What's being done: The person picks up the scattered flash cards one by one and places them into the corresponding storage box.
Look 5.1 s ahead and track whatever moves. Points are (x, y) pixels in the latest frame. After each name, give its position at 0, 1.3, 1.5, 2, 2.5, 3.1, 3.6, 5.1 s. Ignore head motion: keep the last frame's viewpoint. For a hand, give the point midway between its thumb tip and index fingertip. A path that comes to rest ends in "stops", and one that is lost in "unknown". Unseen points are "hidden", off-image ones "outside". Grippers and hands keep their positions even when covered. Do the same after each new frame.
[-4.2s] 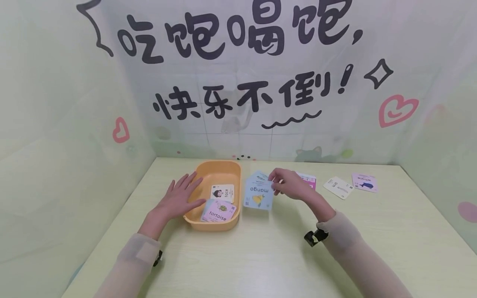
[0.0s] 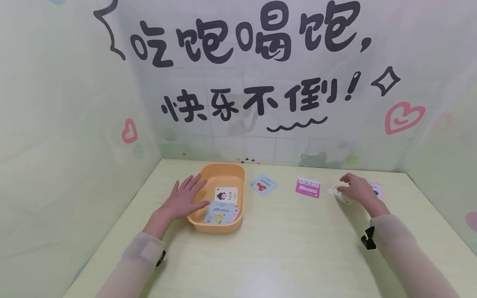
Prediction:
white arm flash card: (341, 194) (340, 198) (340, 199) (333, 189) (318, 180) (298, 175) (283, 173) (238, 187)
right hand: (332, 185) (343, 193) (343, 190) (335, 181) (320, 174) (300, 169) (285, 167) (238, 178)

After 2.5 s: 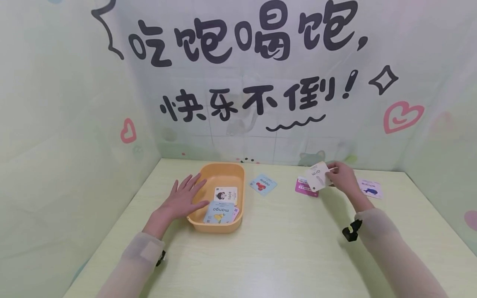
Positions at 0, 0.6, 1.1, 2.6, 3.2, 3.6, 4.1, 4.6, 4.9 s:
white arm flash card: (318, 176) (298, 173) (284, 171) (240, 186) (229, 200) (227, 208) (223, 214) stops
right hand: (319, 171) (300, 167) (285, 165) (240, 177) (228, 191) (228, 197) (234, 195) (250, 186) (272, 178)

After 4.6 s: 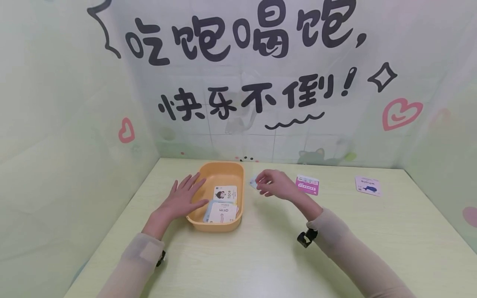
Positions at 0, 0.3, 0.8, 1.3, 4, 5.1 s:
lilac whale flash card: (368, 185) (368, 185) (368, 185) (368, 185) hidden (319, 165)
right hand: (250, 184) (271, 176) (309, 168) (344, 165) unknown

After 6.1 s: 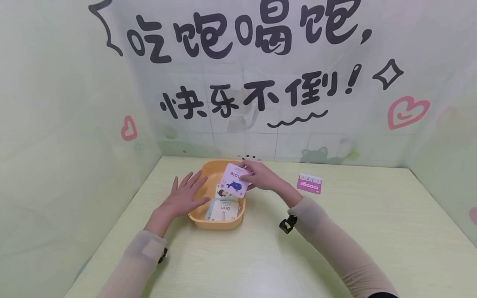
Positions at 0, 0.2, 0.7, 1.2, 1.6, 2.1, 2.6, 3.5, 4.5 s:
lilac whale flash card: (236, 180) (230, 187) (227, 212) stops
right hand: (232, 175) (225, 182) (227, 188) (239, 183) (257, 180) (282, 174) (300, 172) (306, 182) (308, 175)

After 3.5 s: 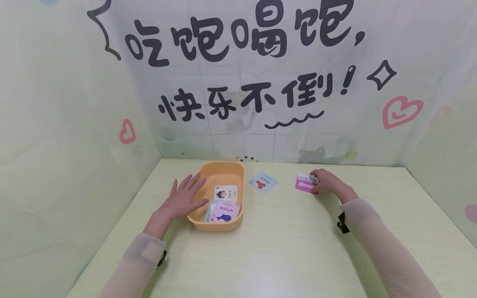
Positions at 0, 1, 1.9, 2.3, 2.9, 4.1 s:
magenta and white flash card: (306, 183) (305, 183) (269, 173) (250, 178) (228, 201) (220, 209)
right hand: (304, 182) (306, 175) (270, 165) (250, 169) (227, 187) (255, 177)

